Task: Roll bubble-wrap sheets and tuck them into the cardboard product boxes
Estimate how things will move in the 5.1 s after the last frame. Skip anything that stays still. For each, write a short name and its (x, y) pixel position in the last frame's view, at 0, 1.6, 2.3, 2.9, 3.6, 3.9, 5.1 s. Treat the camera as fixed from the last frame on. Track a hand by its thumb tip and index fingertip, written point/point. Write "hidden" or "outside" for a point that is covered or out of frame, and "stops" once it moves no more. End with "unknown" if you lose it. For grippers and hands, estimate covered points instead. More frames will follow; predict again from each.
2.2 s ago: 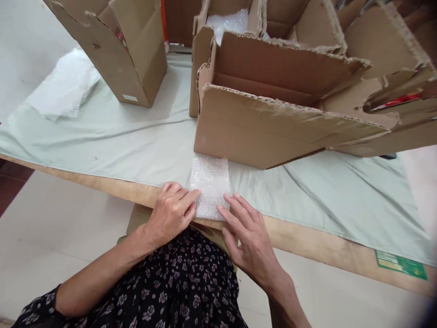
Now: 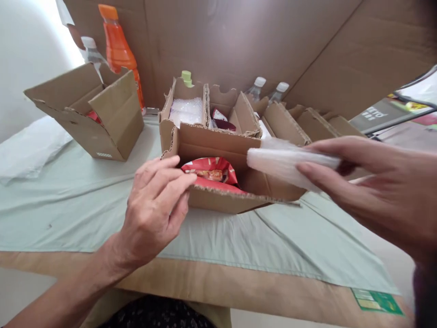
cardboard box with red snack bags: (229, 173) (222, 216) (144, 211) (141, 187) (130, 168) (132, 147) (135, 116)
left hand: (181, 188)/(200, 175) (156, 276)/(148, 237) (116, 277)/(89, 242) (97, 190)/(90, 166) unknown

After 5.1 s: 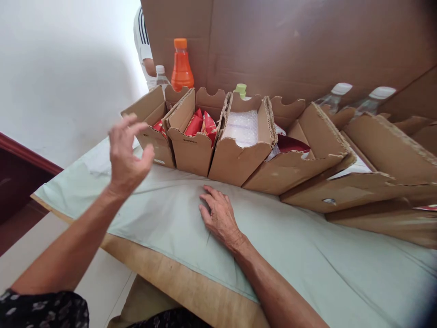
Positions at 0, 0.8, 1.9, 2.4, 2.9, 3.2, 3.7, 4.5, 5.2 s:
cardboard box with white label and snack packets: (156, 128) (120, 204) (295, 208) (285, 211) stops
bubble-wrap sheet: hidden hidden hidden (111, 147) (131, 199) (212, 260) outside (241, 303) (232, 291)
left hand: (156, 150)/(153, 132) (186, 230)/(192, 235) (183, 190)/(190, 177) (95, 162)/(93, 160) (139, 239)/(137, 250) outside (183, 269)/(188, 215) (183, 286)/(185, 286) (182, 263)/(179, 265)
right hand: (203, 206)/(198, 198) (235, 222)/(228, 215) (285, 258)/(296, 242) unknown

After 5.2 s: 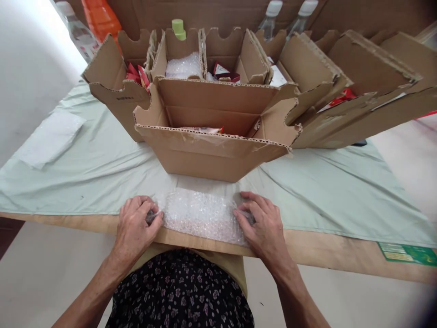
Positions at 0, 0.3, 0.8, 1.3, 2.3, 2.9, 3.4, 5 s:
bubble-wrap sheet: (199, 215) (192, 238) (185, 242) (188, 207) (186, 203) (192, 249) hidden (227, 127)
left hand: (156, 210)/(154, 213) (164, 193)/(169, 193) (168, 261)/(185, 219) (173, 226)/(180, 215) (168, 220)/(167, 206) (194, 252)/(195, 216) (165, 145)/(165, 112) (161, 203)/(135, 166)
right hand: (240, 208)/(242, 210) (223, 267)/(219, 238) (215, 279)/(197, 257) (206, 256)/(202, 226) (198, 222)/(190, 215) (198, 255)/(196, 228) unknown

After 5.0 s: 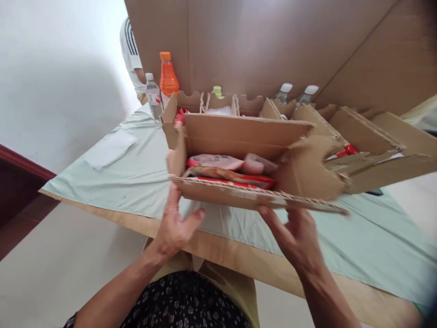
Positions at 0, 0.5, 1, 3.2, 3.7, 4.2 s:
cardboard box with white label and snack packets: (246, 166) (151, 162) (142, 140) (164, 118) stops
left hand: (202, 210)/(186, 180) (96, 160)/(123, 153) (120, 152)/(137, 150) unknown
right hand: (258, 206)/(268, 214) (175, 220)/(185, 186) (163, 199)/(158, 183) (153, 223)/(152, 227) (151, 222)/(150, 226) (155, 218)/(153, 222)

